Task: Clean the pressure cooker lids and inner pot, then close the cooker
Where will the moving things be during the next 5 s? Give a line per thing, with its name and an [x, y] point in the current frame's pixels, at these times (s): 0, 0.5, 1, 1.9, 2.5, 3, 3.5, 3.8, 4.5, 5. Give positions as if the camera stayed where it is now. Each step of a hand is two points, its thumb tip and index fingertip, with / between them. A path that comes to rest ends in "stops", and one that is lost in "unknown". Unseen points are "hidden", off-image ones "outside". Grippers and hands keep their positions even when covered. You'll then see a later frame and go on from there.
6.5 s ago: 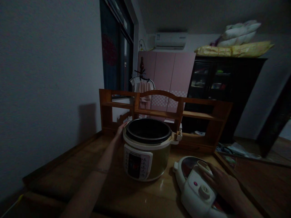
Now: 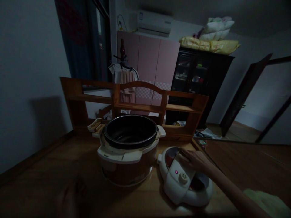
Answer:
white and steel pressure cooker lid: [186, 177] [205, 170] [165, 122] [126, 132] [126, 131] [125, 131] [122, 130] [127, 131] stops
crumpled white wipe: hidden hidden hidden hidden hidden hidden [175, 159] [185, 196] [186, 191] [186, 191]
right hand: [183, 160]/[181, 151] [194, 152]/[194, 146] [166, 92]/[171, 93] [126, 114]/[133, 109] [125, 115]/[131, 109] [123, 114]/[131, 110] [169, 137]/[167, 134] [185, 173]/[180, 174] [185, 175]/[181, 179] [188, 173]/[182, 179]

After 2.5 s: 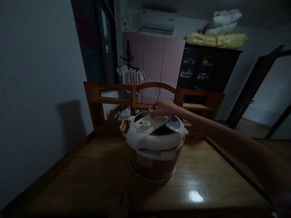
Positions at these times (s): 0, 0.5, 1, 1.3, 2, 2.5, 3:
crumpled white wipe: hidden hidden [208, 155] [217, 189] [215, 185] stops
left hand: [124, 194]/[127, 188] [123, 193]/[126, 189] [158, 113]/[155, 104] [168, 121]/[164, 114] [167, 116]/[162, 114] [169, 116]/[162, 115] [169, 118]/[162, 116]
right hand: [151, 115]/[153, 110] [150, 114]/[154, 110] [200, 134]/[194, 131] [214, 168]/[206, 169] [212, 170]/[207, 174] stops

